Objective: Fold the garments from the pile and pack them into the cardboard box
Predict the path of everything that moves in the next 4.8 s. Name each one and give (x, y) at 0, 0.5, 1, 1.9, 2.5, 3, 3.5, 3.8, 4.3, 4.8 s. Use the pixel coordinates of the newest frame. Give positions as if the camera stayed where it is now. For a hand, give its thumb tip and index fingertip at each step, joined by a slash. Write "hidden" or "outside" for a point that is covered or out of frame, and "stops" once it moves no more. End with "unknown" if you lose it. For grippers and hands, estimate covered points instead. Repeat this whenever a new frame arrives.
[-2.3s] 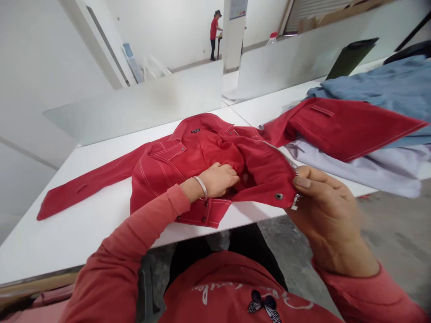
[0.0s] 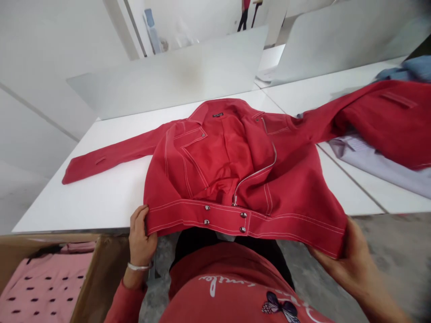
red jacket with white stitching: (226, 166) (225, 169) (225, 167) (223, 164) (223, 164) (220, 160) (216, 148) (214, 145) (213, 153) (215, 152)
left hand: (152, 223)/(151, 206) (138, 234)/(150, 215) (174, 137)/(176, 132) (195, 129)/(192, 123) (187, 118)/(187, 118) (182, 110)/(181, 110) (174, 115)/(172, 111) (198, 163)/(196, 161) (205, 177)/(206, 178) (225, 193)/(219, 189)
right hand: (307, 240)/(323, 213) (369, 239)/(363, 216) (324, 142)/(320, 120) (239, 124)/(241, 118) (241, 110)/(243, 109) (238, 97)/(239, 97) (229, 121)/(230, 116) (200, 114)/(199, 115) (195, 117)/(195, 117) (209, 109)/(206, 109)

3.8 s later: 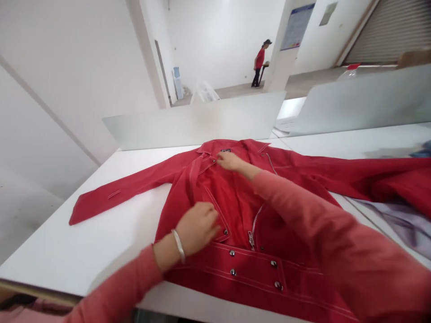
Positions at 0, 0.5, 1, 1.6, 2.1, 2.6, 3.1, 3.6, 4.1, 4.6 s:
red jacket with white stitching: (234, 196) (232, 203) (233, 201) (244, 201) (245, 202) (245, 202) (238, 201) (240, 200) (240, 199) (239, 204)
left hand: (218, 222)/(214, 217) (224, 239)/(225, 239) (251, 271)/(242, 260) (234, 276)/(232, 266) (234, 276)/(233, 276) (234, 282)/(245, 277) (233, 284)/(242, 280) (234, 280)/(239, 288) (239, 264)/(242, 269) (243, 259)/(243, 257)
right hand: (220, 160)/(219, 160) (214, 160)/(213, 159) (228, 154)/(225, 153) (264, 224)/(258, 224) (278, 266)/(262, 262) (267, 249)/(264, 246) (261, 270)/(260, 272) (268, 277)/(264, 281) (260, 273)/(259, 272) (268, 255)/(265, 254)

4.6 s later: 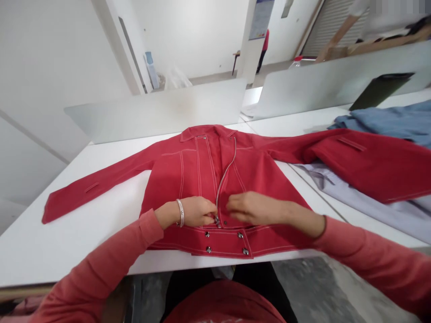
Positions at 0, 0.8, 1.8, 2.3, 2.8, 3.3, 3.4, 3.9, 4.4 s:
left hand: (214, 219)/(214, 218) (227, 192)/(225, 190) (218, 192)/(220, 192) (221, 192)/(222, 184) (219, 188)/(219, 181) (212, 212)/(208, 213) (216, 223)/(210, 222) (216, 227)/(212, 224) (192, 205)/(189, 207)
right hand: (231, 211)/(230, 212) (231, 142)/(231, 140) (206, 145)/(204, 143) (203, 149)/(203, 146) (208, 146)/(209, 148) (208, 184)/(212, 179) (211, 183)/(213, 178) (219, 181)/(217, 178) (217, 180)/(216, 180)

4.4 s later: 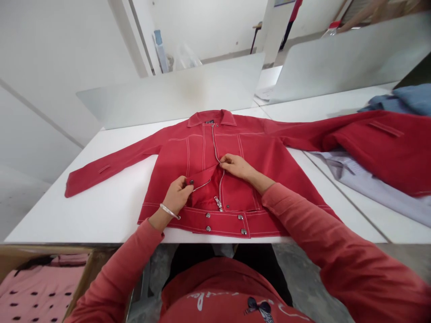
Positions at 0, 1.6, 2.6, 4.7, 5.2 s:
red jacket with white stitching: (214, 166) (210, 165) (215, 166) (213, 167) (227, 161)
left hand: (195, 187)/(192, 190) (172, 195)/(176, 189) (226, 211)/(222, 215) (277, 173)/(276, 165) (276, 46)/(279, 71)
right hand: (222, 166)/(221, 165) (204, 135)/(205, 134) (217, 128)/(217, 126) outside outside

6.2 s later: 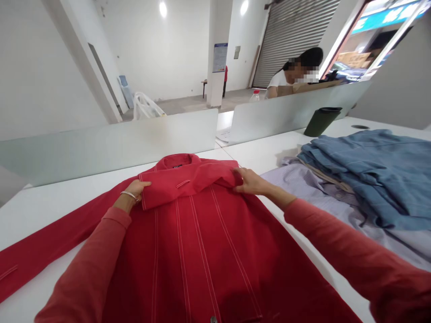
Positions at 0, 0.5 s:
right hand: (236, 186)/(232, 172) (248, 189)/(246, 182)

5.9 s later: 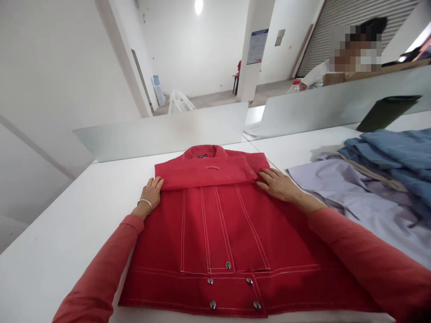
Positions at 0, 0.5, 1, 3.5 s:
left hand: (157, 191)/(163, 180) (155, 193)/(160, 184) (111, 281)/(125, 260) (157, 174)/(156, 179)
right hand: (257, 182)/(255, 174) (251, 179)/(248, 172) (392, 294)/(372, 263) (262, 168)/(262, 171)

